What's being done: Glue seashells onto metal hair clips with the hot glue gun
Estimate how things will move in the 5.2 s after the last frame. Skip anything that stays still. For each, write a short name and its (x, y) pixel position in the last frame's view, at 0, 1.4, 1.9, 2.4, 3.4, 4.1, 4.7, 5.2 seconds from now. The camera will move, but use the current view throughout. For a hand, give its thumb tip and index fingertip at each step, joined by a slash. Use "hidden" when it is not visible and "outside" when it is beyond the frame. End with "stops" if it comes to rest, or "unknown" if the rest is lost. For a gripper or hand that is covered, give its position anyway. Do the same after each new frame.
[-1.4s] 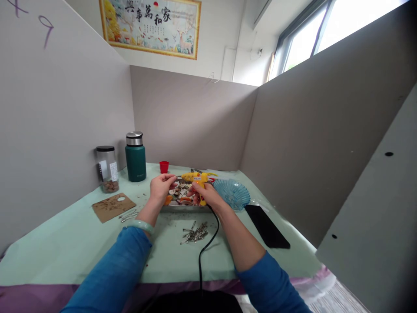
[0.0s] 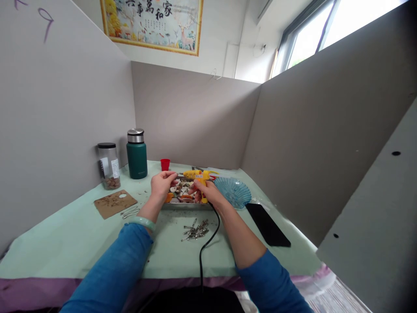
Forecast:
yellow hot glue gun: (201, 177) (202, 178) (203, 178) (200, 185) (198, 194) stops
metal hair clip: (179, 175) (180, 174) (180, 174) (175, 172) (170, 168) (183, 174) (186, 174) (186, 174)
left hand: (179, 174)/(176, 174) (179, 174)/(177, 174) (179, 174)/(177, 174) (175, 172)/(172, 172) (169, 168)/(166, 169) (184, 173)/(180, 172) (186, 174)/(185, 172) (186, 174)/(185, 173)
right hand: (194, 179)/(192, 188) (194, 180)/(192, 187) (194, 179)/(192, 187) (194, 191)/(202, 188) (173, 187)/(173, 187) (188, 178)/(190, 178) stops

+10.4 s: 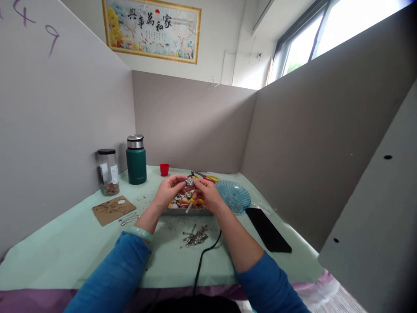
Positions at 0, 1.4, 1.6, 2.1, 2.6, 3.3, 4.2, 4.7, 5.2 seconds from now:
metal hair clip: (189, 182) (187, 184) (187, 184) (188, 183) (190, 183) (189, 184) (225, 186) (226, 191) (228, 195)
small speckled gray-white seashell: (190, 182) (187, 185) (187, 185) (189, 183) (192, 183) (190, 184) (225, 186) (226, 190) (228, 194)
left hand: (188, 182)/(187, 180) (189, 184)/(186, 183) (186, 182)/(184, 182) (187, 183)/(185, 182) (188, 182)/(186, 185) (191, 185)/(187, 187) (178, 180)/(175, 182) stops
right hand: (194, 181)/(192, 185) (190, 186)/(190, 186) (191, 184)/(191, 184) (189, 187)/(190, 180) (194, 186)/(190, 179) (192, 189)/(190, 180) (226, 187)/(225, 188) (231, 195)/(230, 194) (229, 193)/(227, 195)

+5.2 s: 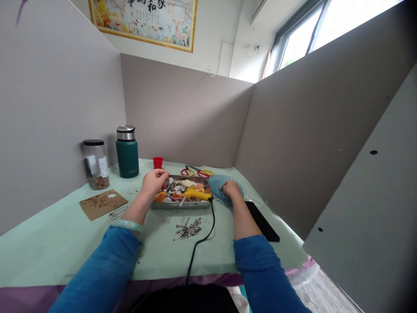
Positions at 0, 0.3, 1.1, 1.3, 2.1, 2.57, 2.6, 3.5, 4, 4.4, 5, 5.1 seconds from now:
small grayish seashell: hidden hidden hidden (169, 182) (185, 175) (188, 177) (188, 178) (180, 153) (184, 160) hidden hidden hidden
left hand: (171, 173)/(168, 175) (165, 168)/(165, 175) (166, 183)/(168, 182) (167, 186)/(169, 183) (179, 179)/(182, 177) (187, 181)/(189, 177) (187, 181)/(189, 178) (177, 149)/(180, 154) (180, 162)/(184, 162) (204, 154)/(205, 155) (172, 156)/(174, 158) (175, 160)/(178, 161)
right hand: (222, 187)/(221, 188) (225, 186)/(223, 186) (216, 172)/(216, 180) (214, 172)/(215, 180) (193, 177)/(191, 174) (189, 182)/(187, 179) (189, 182)/(187, 180) (182, 154)/(182, 151) (181, 171)/(179, 171) (188, 175)/(186, 177) (171, 177)/(169, 180) (173, 174)/(171, 177)

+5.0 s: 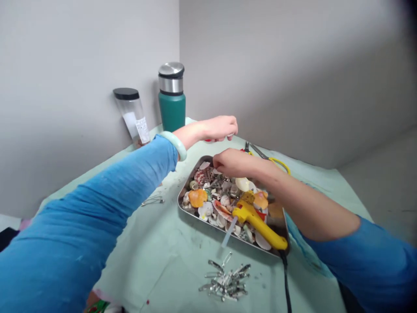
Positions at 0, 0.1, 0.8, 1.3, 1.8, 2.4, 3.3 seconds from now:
yellow hot glue gun: (255, 220) (255, 220) (255, 220) (255, 220) (255, 220) (255, 220) (299, 197)
orange scallop shell: (198, 197) (198, 197) (198, 197) (208, 182) (199, 174) stops
left hand: (231, 133)/(233, 135) (234, 143)/(239, 144) (228, 173)/(226, 169) (200, 164)/(199, 164) (200, 164)/(198, 164) (207, 165)/(204, 167) (217, 175)/(215, 175)
right hand: (220, 168)/(216, 171) (225, 167)/(220, 169) (224, 185)/(226, 192) (211, 190)/(212, 177) (217, 193)/(213, 182) (249, 199)/(253, 193) (291, 208)/(284, 204)

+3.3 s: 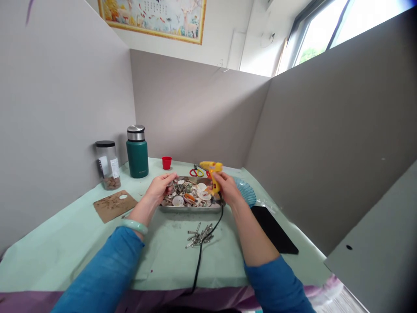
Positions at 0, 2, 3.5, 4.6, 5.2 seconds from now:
yellow hot glue gun: (214, 171) (205, 176) (216, 174) (210, 177) (209, 179)
small white seashell: hidden (182, 186) (181, 177) (179, 180) (192, 181)
left hand: (178, 173)/(178, 178) (186, 190)/(187, 187) (179, 176)/(180, 172) (179, 174)/(181, 175) (192, 181)/(192, 180)
right hand: (212, 175)/(212, 179) (201, 185)/(201, 179) (207, 179)/(206, 178) (200, 186)/(201, 185) (199, 187)/(201, 183)

